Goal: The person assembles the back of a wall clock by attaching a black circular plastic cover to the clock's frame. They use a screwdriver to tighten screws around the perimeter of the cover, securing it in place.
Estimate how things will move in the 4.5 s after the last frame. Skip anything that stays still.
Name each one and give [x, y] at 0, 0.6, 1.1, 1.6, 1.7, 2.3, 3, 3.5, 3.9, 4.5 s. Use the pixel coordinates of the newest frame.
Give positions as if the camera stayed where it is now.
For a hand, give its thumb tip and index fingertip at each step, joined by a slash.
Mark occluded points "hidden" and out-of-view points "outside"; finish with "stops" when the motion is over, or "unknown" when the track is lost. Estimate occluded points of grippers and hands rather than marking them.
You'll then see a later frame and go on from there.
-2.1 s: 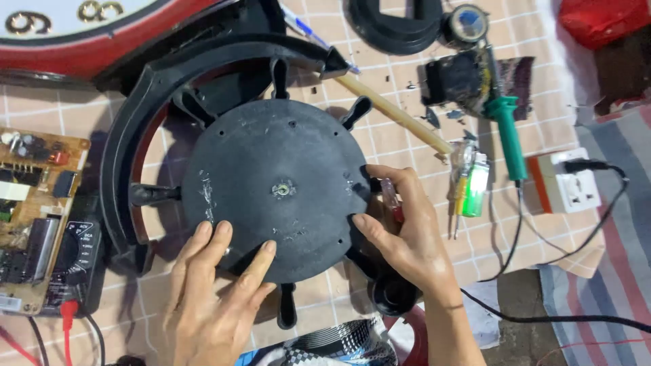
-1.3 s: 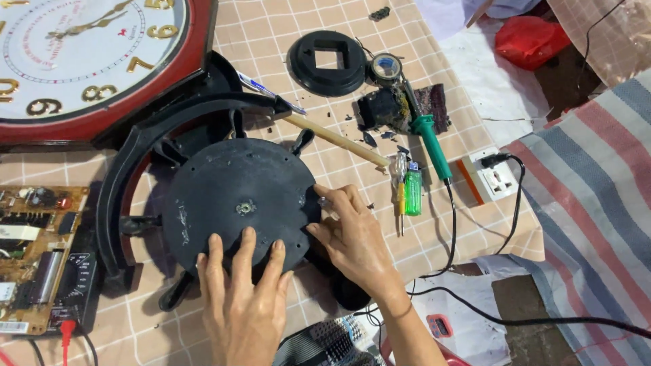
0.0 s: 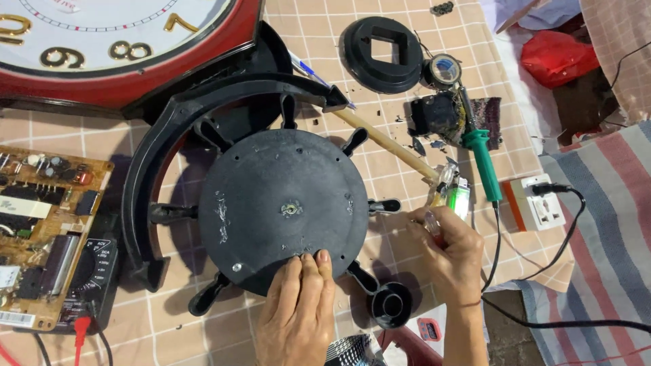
small screwdriver with clear red handle: [435, 230] [439, 238] [426, 255] [373, 265] [366, 264] [341, 278] [347, 283] [410, 277] [383, 288] [369, 285]
left hand: [321, 268]/[324, 254] [337, 282]/[330, 257] [349, 270]/[331, 260] [321, 269]/[322, 261] [317, 273]/[320, 262] [304, 278]/[313, 268] [314, 273]/[312, 263] [314, 280]/[315, 263] [321, 284]/[311, 272] [329, 291]/[314, 269]
right hand: [410, 224]/[412, 218] [416, 234]/[414, 225] [402, 246]/[393, 239] [354, 250]/[351, 252] [351, 251]/[346, 250] [356, 257]/[333, 258] [353, 259]/[332, 259] [401, 272]/[383, 258] [385, 283]/[394, 262] [377, 284]/[380, 261]

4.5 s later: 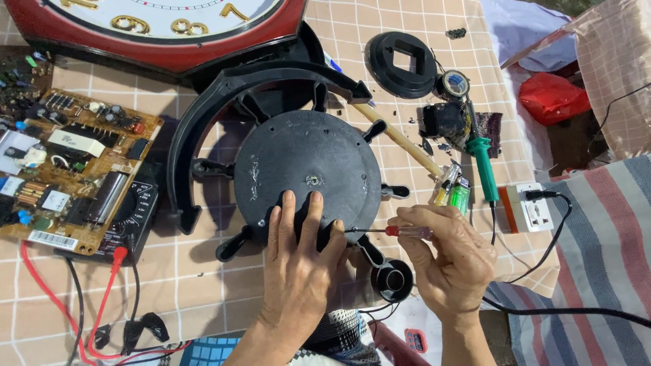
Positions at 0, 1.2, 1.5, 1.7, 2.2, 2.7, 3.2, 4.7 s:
small screwdriver with clear red handle: [395, 231] [399, 224] [388, 230] [382, 228] [397, 224] [408, 243] [401, 251] hidden
left hand: [349, 249]/[338, 228] [345, 245]/[340, 226] [353, 249]/[337, 227] [346, 240]/[338, 229] [345, 243]/[336, 228] [387, 245]/[387, 247] [392, 245]/[404, 237] [397, 247]/[403, 248]
right hand: [402, 229]/[406, 211] [410, 221]/[413, 197] [388, 226]/[389, 226] [377, 218]/[392, 227] [382, 204]/[405, 221] [381, 233]/[413, 247] [407, 241]/[405, 234] [403, 246]/[393, 235]

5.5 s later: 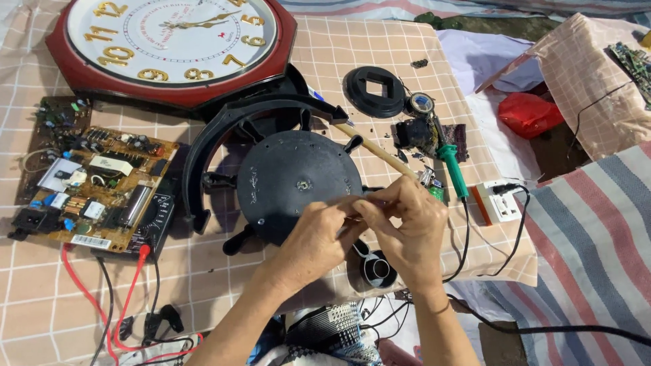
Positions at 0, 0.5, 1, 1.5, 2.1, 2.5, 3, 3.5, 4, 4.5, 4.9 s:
black plastic ship-wheel and anchor piece with round cover: [303, 185] [303, 185] [303, 185] [303, 185] [303, 185] [303, 185] [303, 185] [303, 185] [303, 185] [297, 197] [294, 201]
small screwdriver with clear red handle: hidden hidden [363, 213] [361, 209] [439, 222] [383, 234] [379, 236] [388, 239] hidden hidden hidden
left hand: [363, 226]/[368, 223] [364, 220]/[367, 218] [359, 223]/[361, 217] [363, 227]/[364, 219] [271, 176]/[263, 158] [259, 182]/[223, 143] [228, 161]/[217, 134] [227, 177]/[221, 158] [253, 263]/[235, 217] [251, 272]/[236, 241] [256, 287]/[242, 250]
right hand: [358, 204]/[374, 202] [364, 203]/[361, 201] [366, 209]/[364, 208] [357, 215]/[364, 193] [461, 186]/[445, 192] [359, 232]/[367, 206] [355, 230]/[360, 201] [361, 233]/[371, 204] [360, 277]/[365, 235] [366, 274]/[372, 234] [363, 273]/[373, 238]

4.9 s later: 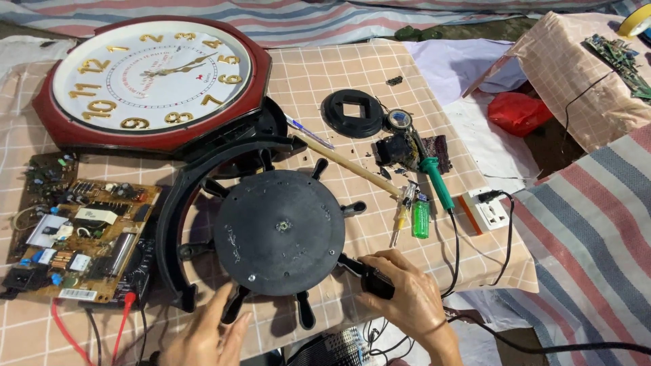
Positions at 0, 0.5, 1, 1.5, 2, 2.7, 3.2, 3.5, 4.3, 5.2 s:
black plastic ship-wheel and anchor piece with round cover: [283, 227] [281, 227] [281, 221] [248, 159] [213, 127] [255, 161] [287, 200] [306, 213] stops
small screwdriver with clear red handle: hidden hidden hidden hidden [425, 241] [409, 260] [400, 261] [390, 264] [392, 259] [382, 254]
small silver screw: [332, 252] [331, 252] [334, 247] [329, 180] [288, 126] hidden hidden hidden hidden hidden
left hand: [247, 319]/[232, 282] [187, 226]/[153, 204] [171, 216]/[149, 203] [59, 166]/[68, 163] [18, 190]/[40, 173] [141, 243]/[146, 223] [248, 288]/[237, 267] [279, 348]/[278, 334] [297, 281]/[270, 249] [301, 276]/[264, 253]
right hand: [354, 293]/[362, 257] [355, 298]/[362, 254] [363, 282]/[370, 254] [371, 211]/[371, 184] [409, 232]/[393, 213] [388, 246]/[374, 238] [378, 248]/[365, 243] [367, 253]/[361, 248] [365, 255]/[367, 239] [361, 245]/[352, 235]

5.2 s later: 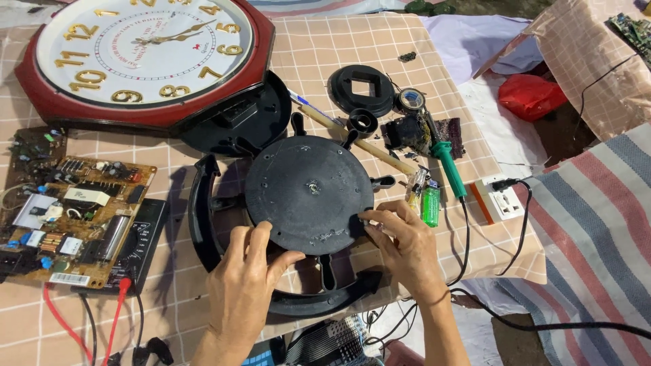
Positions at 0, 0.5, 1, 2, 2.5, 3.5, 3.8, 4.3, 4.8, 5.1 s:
small screwdriver with clear red handle: [391, 236] [373, 212] [362, 210] [410, 234] [407, 200] [375, 237] [376, 241] [379, 246] [382, 239] [379, 237]
left hand: [305, 257]/[267, 232] [304, 258]/[268, 234] [303, 260]/[271, 234] [222, 218]/[173, 181] [224, 260]/[182, 241] [273, 236]/[241, 207] [272, 244]/[239, 210] [281, 241]/[239, 203] [268, 243]/[235, 201] [251, 233]/[230, 200]
right hand: [369, 227]/[360, 215] [359, 216]/[363, 217] [354, 214]/[364, 211] [394, 236]/[392, 237] [394, 203]/[388, 208] [364, 223]/[367, 238] [365, 226]/[366, 241] [369, 233]/[368, 250] [371, 231]/[369, 243] [370, 232]/[370, 243]

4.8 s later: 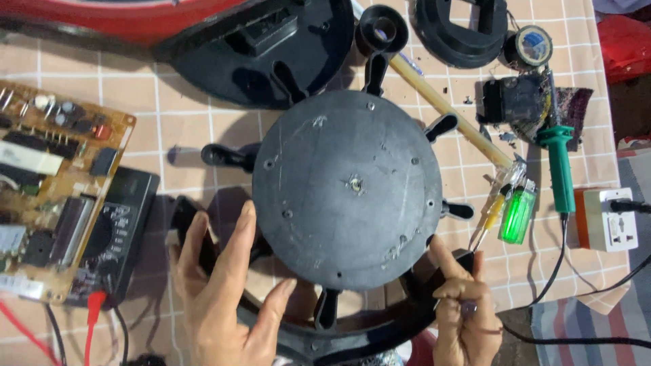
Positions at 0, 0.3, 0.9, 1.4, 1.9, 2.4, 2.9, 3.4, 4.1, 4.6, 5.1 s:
small screwdriver with clear red handle: [468, 309] [467, 309] [469, 331] [466, 331] [464, 324] [464, 319] [455, 304] [420, 323] hidden hidden hidden
left hand: [293, 281]/[248, 219] [271, 287]/[240, 228] [269, 302]/[243, 255] [265, 301]/[243, 257] [270, 298]/[255, 255] [268, 296]/[265, 253] [264, 272]/[271, 232] [269, 262]/[267, 219] [281, 243]/[282, 215] [310, 258]/[277, 215] [318, 262]/[281, 217]
right hand: [455, 296]/[440, 300] [454, 300]/[445, 306] [459, 329]/[446, 310] [452, 324]/[445, 311] [442, 320]/[435, 303] [443, 313]/[442, 307] [439, 287]/[433, 283] [398, 297]/[400, 310] [407, 287]/[399, 295] [406, 289]/[401, 300] [409, 292]/[406, 303]

